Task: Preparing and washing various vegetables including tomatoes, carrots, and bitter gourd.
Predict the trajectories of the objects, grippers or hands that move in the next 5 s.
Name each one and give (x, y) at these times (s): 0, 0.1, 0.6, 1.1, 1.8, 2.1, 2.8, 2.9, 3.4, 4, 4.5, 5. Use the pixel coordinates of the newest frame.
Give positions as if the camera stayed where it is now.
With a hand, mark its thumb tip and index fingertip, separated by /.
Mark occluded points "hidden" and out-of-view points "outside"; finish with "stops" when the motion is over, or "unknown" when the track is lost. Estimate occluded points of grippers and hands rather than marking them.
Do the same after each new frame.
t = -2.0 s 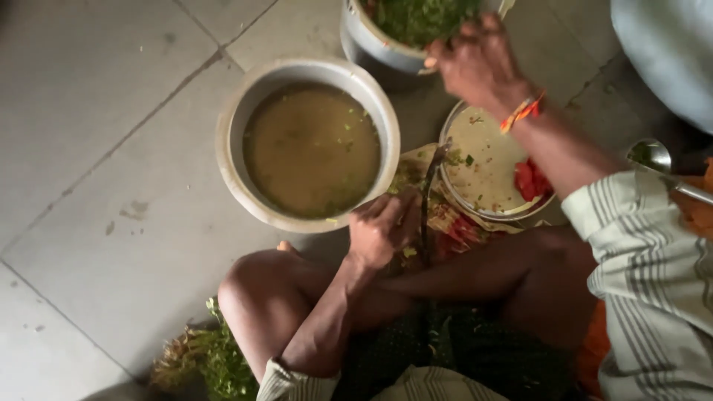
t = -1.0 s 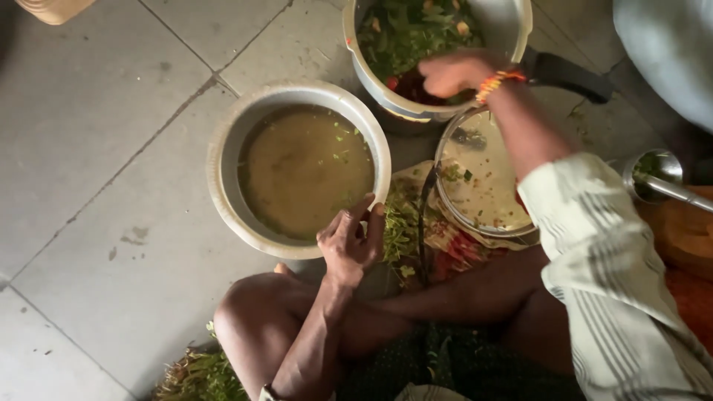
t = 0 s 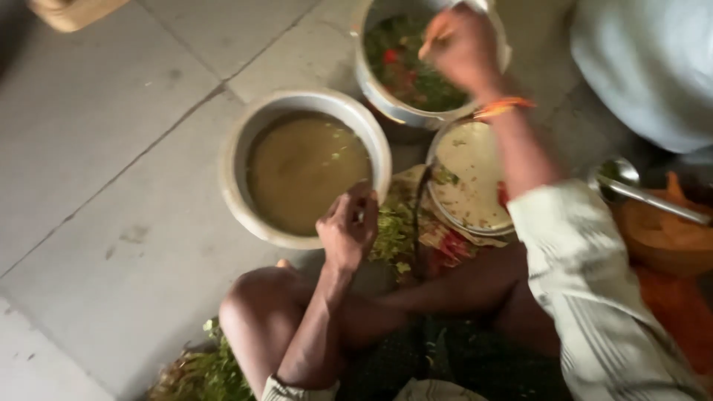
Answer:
orange cloth drawstring bag: (674, 317) (674, 317) (674, 317) (674, 317) (674, 317) (674, 317) (674, 317) (674, 317) (674, 317) (674, 317) (674, 317) (618, 360)
left hand: (372, 192)/(367, 182) (366, 192)/(361, 182) (305, 145)/(299, 138) (309, 161)/(309, 160) (306, 139)/(301, 132) (294, 141)/(289, 129) (298, 142)/(286, 131) (298, 141)/(287, 126) (494, 302)/(522, 285) (457, 373)/(477, 359) (455, 370)/(479, 357) (434, 360)/(445, 335)
right hand: (432, 49)/(431, 46) (447, 18)/(455, 16) (341, 150)/(332, 154) (340, 147)/(335, 147) (373, 123)/(374, 118) (337, 161)/(331, 154) (366, 212)/(369, 195) (419, 251)/(420, 237) outside (510, 362)/(507, 390) (524, 352)/(516, 377) (556, 345)/(576, 328)

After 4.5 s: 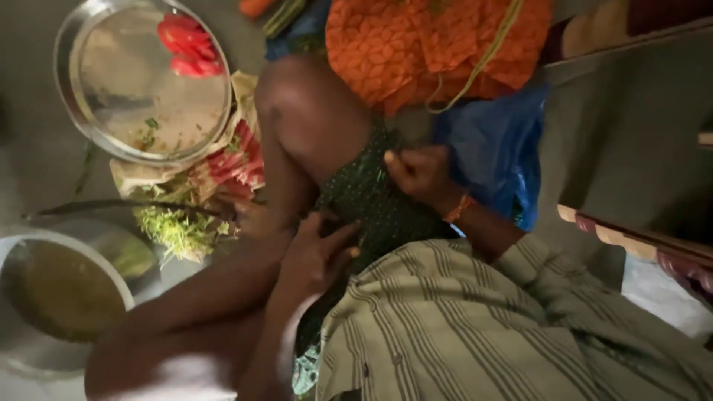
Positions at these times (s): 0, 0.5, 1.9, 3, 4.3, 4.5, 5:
orange cloth drawstring bag: (437, 47) (442, 48) (438, 51) (441, 44) outside stops
left hand: (354, 252)/(356, 222) (347, 255)/(333, 231) (327, 231)/(322, 219) (333, 238)/(325, 218) (192, 257)/(180, 244) (174, 238)/(163, 244) (155, 192)/(157, 194)
right hand: (389, 152)/(413, 170) (441, 63)/(429, 32) (529, 88)/(522, 53) (508, 86)/(495, 47) (212, 261)/(211, 254) (228, 273)/(227, 265) (250, 272)/(240, 264)

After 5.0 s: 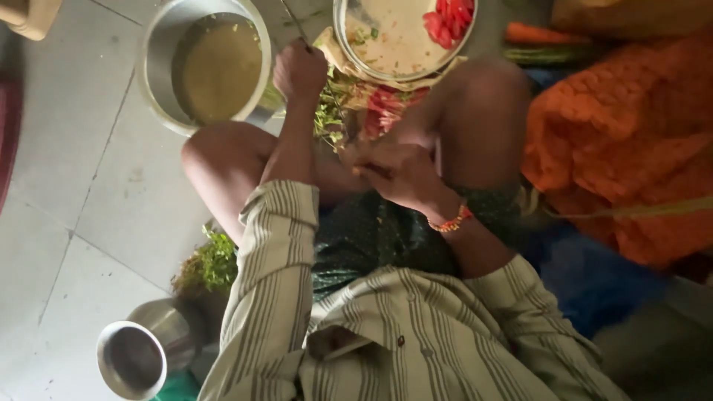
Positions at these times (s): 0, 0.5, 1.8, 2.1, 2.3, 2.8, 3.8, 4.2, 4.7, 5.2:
pile of tomato slices: (448, 21) (448, 21) (448, 21) outside outside outside outside outside outside outside
curved cutting blade on wooden base: (299, 31) (361, 71) (377, 11) stops
left hand: (312, 49)/(309, 52) (373, 16)/(373, 9) (345, 29)/(341, 26) (351, 33)/(349, 24) (355, 37)/(351, 27) (363, 43)/(358, 34) (358, 37)/(357, 31) (362, 35)/(357, 30) (358, 45)/(357, 40) (358, 51)/(352, 45)

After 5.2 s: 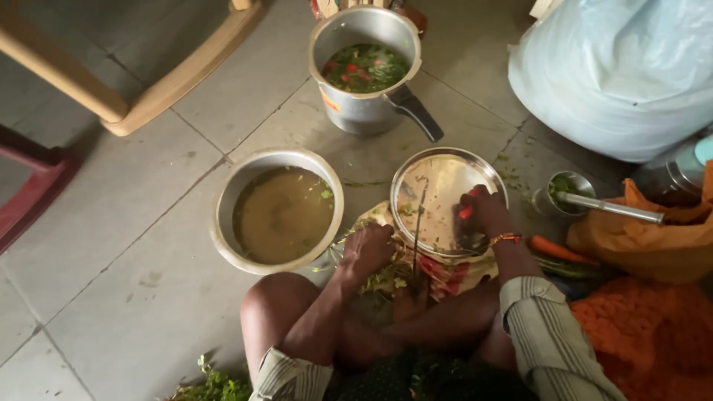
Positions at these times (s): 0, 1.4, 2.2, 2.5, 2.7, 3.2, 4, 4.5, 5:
round steel plate: (449, 203) (449, 203) (454, 207) (450, 210) (450, 211) (445, 214) (446, 217) (438, 215) (428, 213)
pile of tomato slices: (469, 206) (489, 195) (483, 204) stops
left hand: (394, 246)/(389, 239) (390, 240)/(387, 231) (396, 204)/(394, 205) stops
right hand: (461, 217)/(463, 205) (446, 194)/(445, 194) (407, 209)/(401, 204) (424, 231)/(415, 225) (463, 226)/(455, 222) (454, 220)/(454, 217) (436, 256)/(433, 247) (426, 250)/(423, 243) (445, 223)/(443, 220)

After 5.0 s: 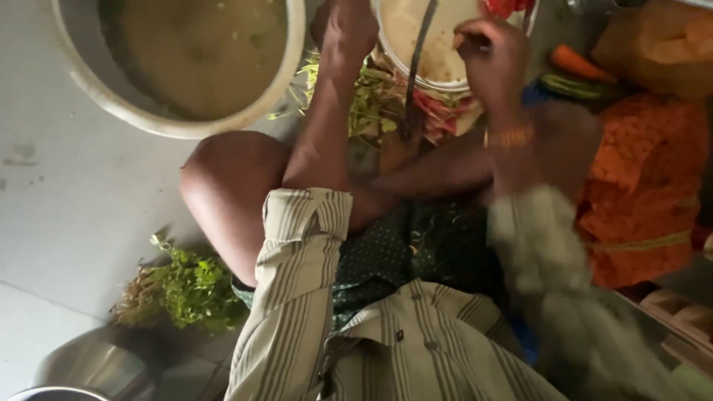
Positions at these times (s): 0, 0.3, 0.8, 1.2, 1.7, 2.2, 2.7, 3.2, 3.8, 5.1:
round steel plate: (451, 31) (457, 22) (459, 24) (458, 24) (463, 20) outside outside outside stops
carrot: (580, 65) (580, 65) (580, 65) (580, 65) (580, 65) (580, 65) (580, 65) (565, 55) hidden outside
green striped gourd: (579, 89) (579, 89) (579, 89) (579, 89) (579, 89) (579, 89) (579, 89) (557, 76) (693, 18) hidden
left hand: outside/(355, 4) (370, 7)/(360, 10) (373, 21)/(364, 4) (371, 10)/(361, 3) (370, 32)/(379, 8) (377, 42)/(378, 19) (384, 47)/(376, 20) (375, 44)/(370, 21) (317, 61)/(309, 44) (382, 99)/(385, 96)
right hand: (454, 37)/(452, 33) (423, 58)/(428, 54) (441, 88)/(431, 81) (449, 79)/(447, 75) (403, 98)/(398, 90) (521, 22)/(531, 12) outside (567, 61)/(570, 55) (585, 50)/(619, 10) outside

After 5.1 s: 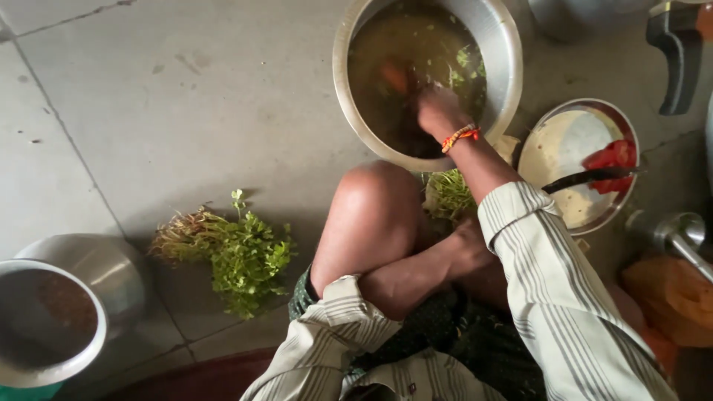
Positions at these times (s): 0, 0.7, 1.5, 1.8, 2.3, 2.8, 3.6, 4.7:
carrot: (396, 78) (416, 55) hidden hidden hidden hidden (457, 61) (541, 142)
green striped gourd: hidden (410, 81) (480, 70) (491, 69) (491, 76) (498, 71) (457, 102) (518, 158)
left hand: (485, 241)/(484, 238) (488, 237)/(489, 235) (491, 241)/(492, 238) (472, 253)/(474, 249) (484, 247)/(486, 243) (476, 255)/(476, 251) (441, 226)/(456, 218) (501, 223)/(508, 202)
right hand: (426, 104)/(421, 88) (428, 112)/(436, 43) (461, 74)/(477, 57) (489, 50)/(504, 61) (493, 58)/(510, 58) (493, 56)/(512, 64) (427, 115)/(467, 67) (516, 151)/(534, 162)

